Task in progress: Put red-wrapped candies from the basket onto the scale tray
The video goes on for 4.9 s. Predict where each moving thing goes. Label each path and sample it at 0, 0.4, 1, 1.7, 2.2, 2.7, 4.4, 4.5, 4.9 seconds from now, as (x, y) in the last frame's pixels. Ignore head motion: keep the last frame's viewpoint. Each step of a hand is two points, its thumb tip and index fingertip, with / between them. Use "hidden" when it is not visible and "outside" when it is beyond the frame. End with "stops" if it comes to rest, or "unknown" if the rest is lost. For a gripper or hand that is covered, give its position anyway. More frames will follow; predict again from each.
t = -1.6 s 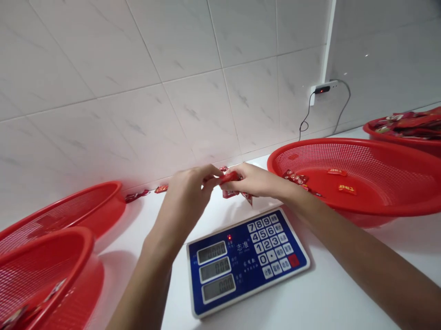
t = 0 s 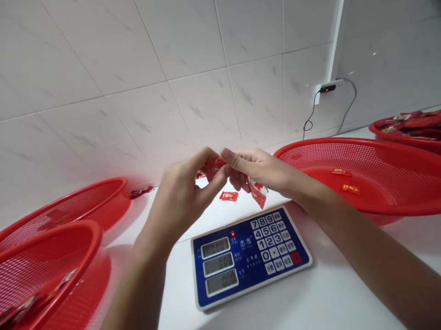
small red and white candy: (215, 166) (215, 195) stops
red candy with white pattern: (258, 192) (231, 166) (226, 167) (225, 161) (220, 165) (223, 170) (226, 185) stops
left hand: (226, 169)/(224, 175) (221, 186)/(215, 191) (221, 169)/(219, 180) (219, 153)/(214, 156) (225, 160)/(208, 194) (224, 167)/(217, 179) (193, 169)/(195, 170) (196, 170)/(198, 173) (193, 164)/(192, 170)
right hand: (215, 150)/(227, 180) (232, 170)/(229, 159) (227, 168)/(229, 158) (228, 157)/(237, 166) (223, 171)/(232, 175) (222, 169)/(227, 176) unknown

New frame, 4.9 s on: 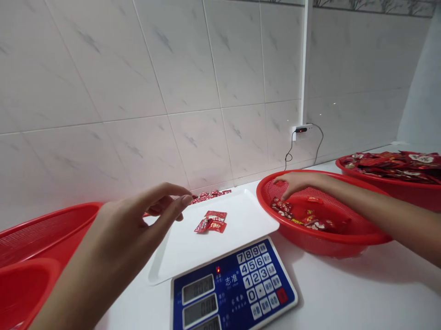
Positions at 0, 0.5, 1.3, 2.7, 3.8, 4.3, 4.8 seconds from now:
dark red square candy packet: hidden hidden (296, 201) (212, 194) (198, 223) (205, 243) (205, 243)
left hand: (189, 200)/(186, 203) (201, 209)/(200, 211) (200, 215)/(201, 214) (214, 200)/(212, 206) (198, 226)/(189, 234) (190, 220)/(190, 214) (193, 221)/(194, 216)
right hand: (283, 203)/(272, 187) (302, 225)/(294, 222) (300, 206)/(297, 206) (209, 192)/(208, 194) unknown

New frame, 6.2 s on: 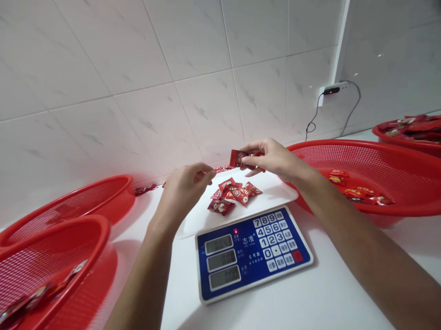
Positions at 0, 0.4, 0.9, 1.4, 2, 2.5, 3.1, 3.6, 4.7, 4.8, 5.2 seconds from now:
maroon candy packet: (239, 159) (227, 166) (218, 157) (203, 194) hidden hidden hidden hidden hidden hidden hidden
red candy with yellow label: hidden hidden (255, 171) (244, 153) (223, 165) (226, 191) (226, 191) (226, 191) hidden hidden hidden
left hand: (216, 173)/(216, 176) (221, 166)/(220, 167) (212, 164)/(211, 175) (211, 169)/(207, 179) (226, 172)/(229, 158) (221, 175)/(217, 166) (225, 172)/(220, 169) (226, 172)/(221, 170) (262, 195)/(257, 176) (260, 191)/(256, 184) (254, 189)/(252, 188)
right hand: (238, 161)/(232, 157) (222, 163)/(223, 158) (228, 142)/(231, 160) (243, 156)/(231, 147) (222, 165)/(217, 149) (236, 146)/(242, 133) (233, 150)/(237, 138) (232, 152)/(236, 140) (255, 196)/(245, 192) (258, 191)/(252, 192) (257, 192)/(256, 191)

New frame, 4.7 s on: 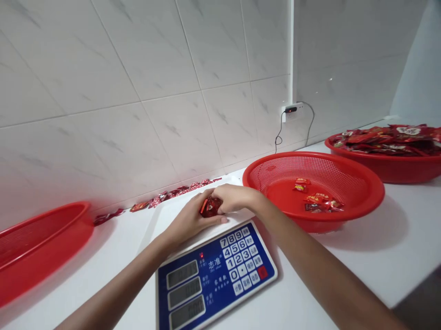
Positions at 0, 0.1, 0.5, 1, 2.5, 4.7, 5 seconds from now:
red plastic mesh basket: (312, 191) (312, 191) (312, 191) (312, 191) (312, 191) (312, 191) (326, 190)
bunch of red-wrapped candies: (211, 206) (211, 205) (210, 207) (207, 206) (156, 198) hidden hidden
left hand: (227, 215)/(224, 195) (226, 211)/(223, 203) (222, 208)/(221, 207) (213, 202)/(214, 199) (156, 180)/(164, 183) unknown
right hand: (222, 217)/(213, 212) (225, 211)/(219, 212) (223, 212)/(222, 212) (217, 213)/(211, 202) (185, 236)/(182, 221) (256, 182)/(254, 186) (294, 221)/(290, 236)

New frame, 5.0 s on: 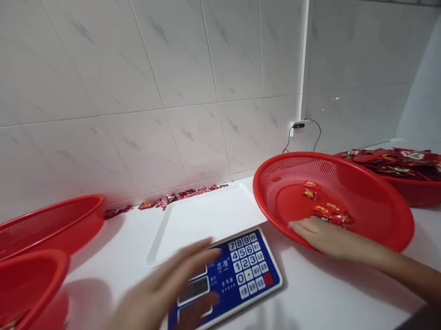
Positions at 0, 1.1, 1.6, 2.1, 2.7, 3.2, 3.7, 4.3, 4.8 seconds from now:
red plastic mesh basket: (331, 204) (325, 206) (315, 210) stops
handful of maroon and orange candies: (331, 214) (325, 227) (297, 164) (207, 207) (209, 211) (208, 216) (205, 222) stops
small handful of red candies: hidden hidden (332, 221) (332, 221) (332, 221) (332, 221) (332, 221) (332, 221) (318, 224)
right hand: (300, 231)/(295, 245) (322, 232)/(318, 222) (292, 170)/(293, 163) (209, 205)/(210, 201) (216, 200)/(213, 198) (200, 217)/(205, 192) (201, 195)/(208, 177) (299, 203)/(298, 203) (329, 225)/(315, 225)

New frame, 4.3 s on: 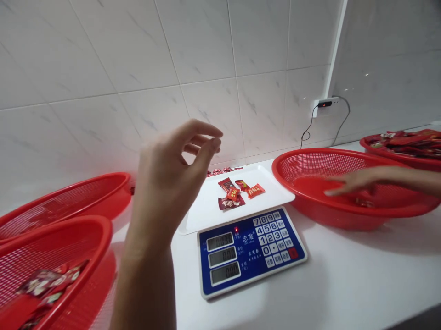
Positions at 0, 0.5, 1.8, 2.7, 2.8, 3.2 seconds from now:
small handful of red candies: (365, 202) (348, 205) (244, 162) (250, 153) (245, 154) (247, 138)
left hand: (215, 145)/(225, 140) (216, 145)/(221, 145) (211, 144)/(216, 145) (216, 147)/(221, 149) stops
right hand: (326, 184)/(323, 185) (359, 207)/(343, 206) (230, 164)/(238, 167) (234, 149)/(234, 154) (231, 151)/(232, 156) (231, 137)/(229, 148)

